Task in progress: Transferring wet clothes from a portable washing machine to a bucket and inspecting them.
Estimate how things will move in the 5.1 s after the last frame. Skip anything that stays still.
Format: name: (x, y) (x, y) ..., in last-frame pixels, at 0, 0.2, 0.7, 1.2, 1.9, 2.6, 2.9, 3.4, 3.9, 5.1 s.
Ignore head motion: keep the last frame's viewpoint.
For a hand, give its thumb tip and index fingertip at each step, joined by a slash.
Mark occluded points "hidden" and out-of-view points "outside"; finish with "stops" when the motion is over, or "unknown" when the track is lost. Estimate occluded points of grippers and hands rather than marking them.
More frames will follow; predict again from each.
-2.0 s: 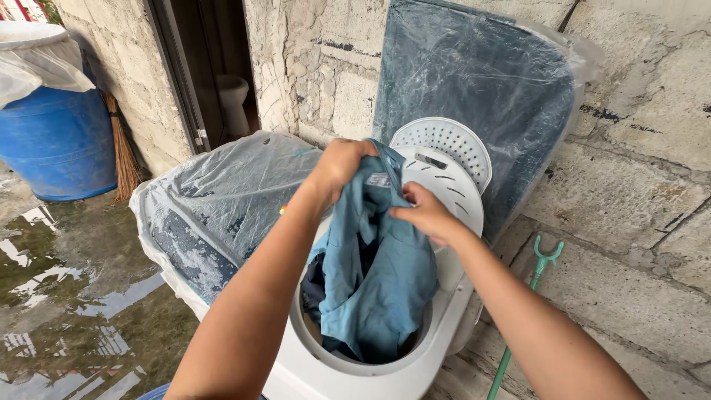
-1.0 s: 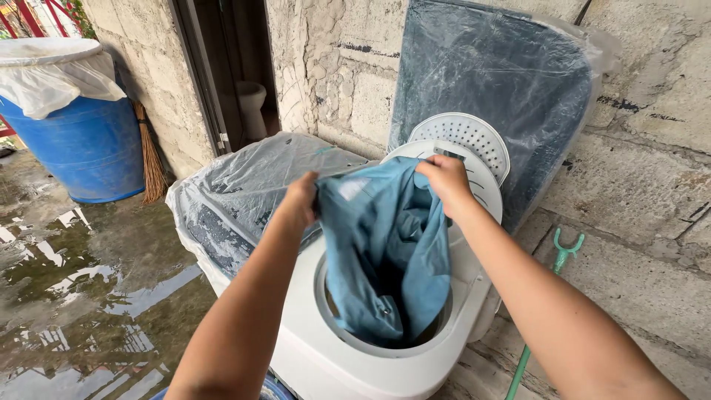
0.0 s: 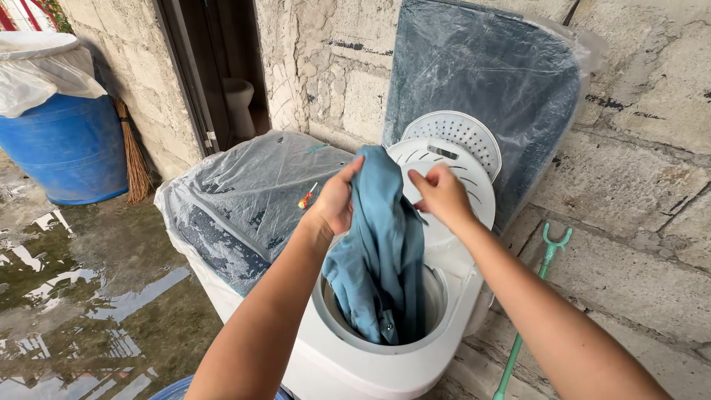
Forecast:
teal and navy buttoned shirt: (378, 247) (369, 232) (386, 219) (378, 233) (372, 225) (392, 271) (365, 237) (368, 232) (388, 258) (387, 207)
left hand: (367, 160)/(386, 180) (348, 141)/(377, 158) (317, 145)/(321, 155) (385, 133)/(374, 143) (347, 145)/(333, 132) (418, 210)/(425, 217) (419, 205)/(431, 217) (357, 199)/(376, 216) (387, 195)/(391, 189) (315, 113)/(315, 125)
right hand: (411, 172)/(426, 181) (392, 216)/(393, 220) (501, 126)/(492, 136) (399, 218)/(405, 207) (419, 205)/(420, 202) (374, 184)/(380, 180) (378, 191)/(375, 181) (415, 160)/(424, 161) (387, 190)/(405, 153) (448, 95)/(475, 92)

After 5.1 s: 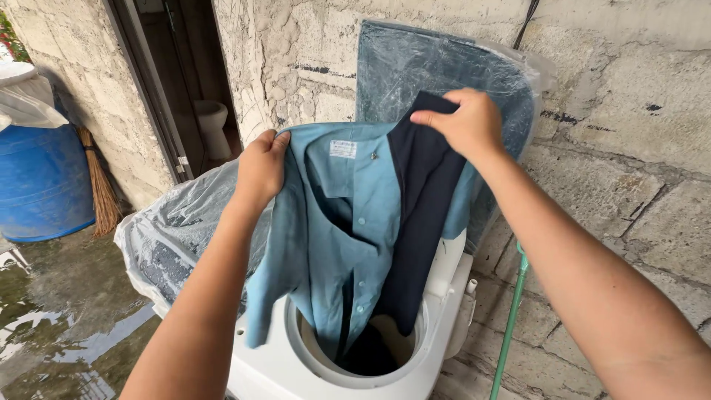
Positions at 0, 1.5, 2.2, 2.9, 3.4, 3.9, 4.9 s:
teal and navy buttoned shirt: (361, 228) (308, 264) (287, 246) (282, 245) (287, 248) (290, 244) (290, 241)
left hand: (284, 135)/(285, 146) (236, 198)/(233, 208) (277, 215)/(256, 205) (262, 220)/(245, 215) (282, 200)/(279, 201) (273, 200)/(274, 202) (279, 200)/(275, 204)
right hand: (415, 115)/(442, 112) (339, 174)/(351, 181) (301, 202)/(295, 191) (300, 199)/(301, 201) (291, 188)/(291, 190) (281, 190)/(279, 188) (281, 202)/(277, 199)

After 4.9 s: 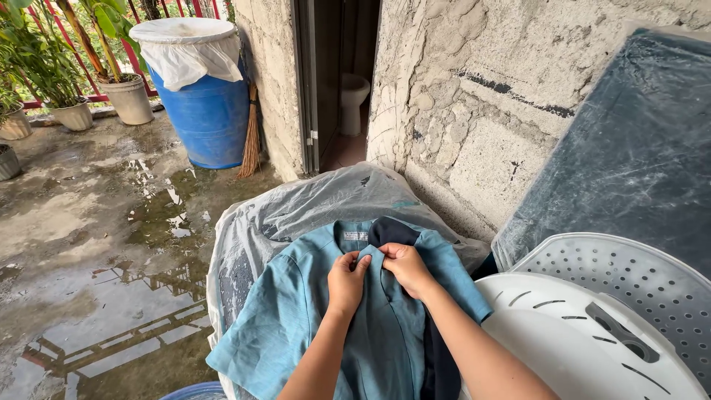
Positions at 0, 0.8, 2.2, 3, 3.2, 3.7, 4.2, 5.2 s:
left hand: (369, 256)/(363, 256) (367, 255)/(367, 257) (372, 269)/(358, 271) (376, 282)/(368, 284) (372, 284)/(368, 287) (363, 287)/(369, 287) (366, 284)/(363, 287) (371, 288)/(368, 293)
right hand: (371, 260)/(367, 254) (375, 259)/(373, 247) (366, 249)/(359, 240) (372, 288)/(371, 284) (373, 281)/(373, 280) (373, 281)/(371, 280) (385, 293)/(380, 278) (387, 293)/(387, 290)

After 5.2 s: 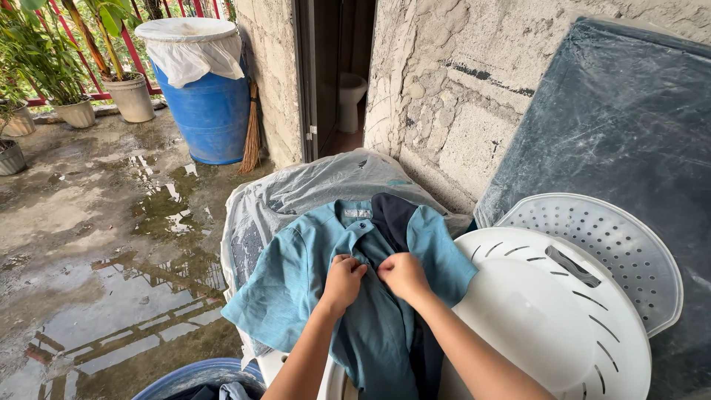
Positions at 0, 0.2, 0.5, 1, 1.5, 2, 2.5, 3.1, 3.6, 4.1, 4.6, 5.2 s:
left hand: (364, 265)/(362, 271) (368, 267)/(363, 271) (370, 268)/(366, 270) (363, 267)/(365, 264) (372, 268)/(368, 265) (372, 268)/(369, 267) (369, 264)/(365, 265) (359, 241)/(357, 242) (353, 216)/(347, 213) (371, 264)/(365, 261) (357, 261)/(355, 265) (391, 304)/(385, 312)
right hand: (379, 271)/(379, 269) (376, 266)/(375, 261) (377, 263)/(384, 254) (372, 265)/(374, 260) (377, 261)/(374, 261) (376, 264)/(375, 266) (376, 264)/(384, 252) (374, 273)/(376, 262) (388, 243)/(385, 240) (400, 236)/(397, 231) (385, 260)/(377, 254) (388, 233)/(387, 231)

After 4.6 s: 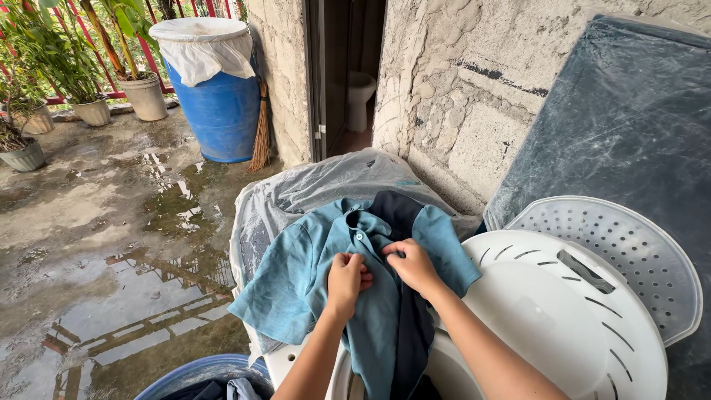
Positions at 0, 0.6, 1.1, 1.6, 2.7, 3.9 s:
teal and navy buttoned shirt: (367, 291) (363, 295) (358, 291) (357, 289) (383, 278) outside
left hand: (363, 258)/(360, 262) (396, 302)/(390, 309) (324, 258)/(311, 239) (306, 235)/(297, 232) (228, 98)/(222, 101) outside
right hand: (391, 258)/(383, 252) (394, 230)/(393, 228) (404, 218)/(410, 205) (417, 214)/(424, 212) (500, 137)/(521, 117) (109, 230)/(128, 223)

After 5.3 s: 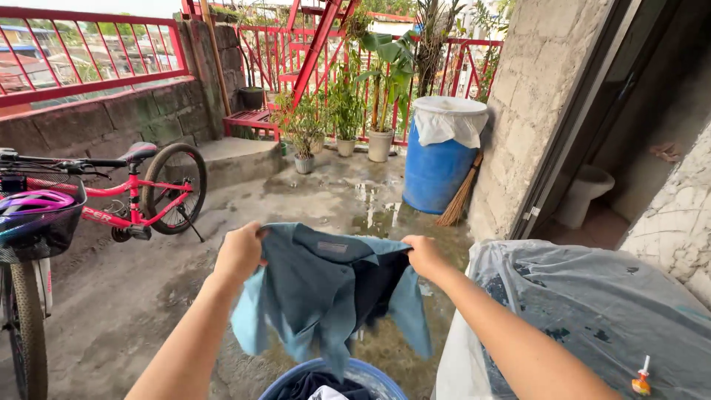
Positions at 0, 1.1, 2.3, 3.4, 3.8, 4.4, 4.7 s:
teal and navy buttoned shirt: (331, 287) (335, 315) (342, 283) (342, 299) (345, 311) (348, 299) (336, 302)
left hand: (266, 233)/(265, 242) (268, 242)/(266, 250) (269, 198)/(269, 205) (372, 250)/(351, 220) (345, 240)/(356, 227) (320, 213)/(316, 217) (328, 218)/(311, 213)
right hand: (409, 249)/(398, 240) (419, 245)/(397, 238) (424, 209)/(410, 199) (361, 214)/(364, 223) (351, 260)/(373, 197) (348, 226)/(361, 199) (332, 268)/(345, 254)

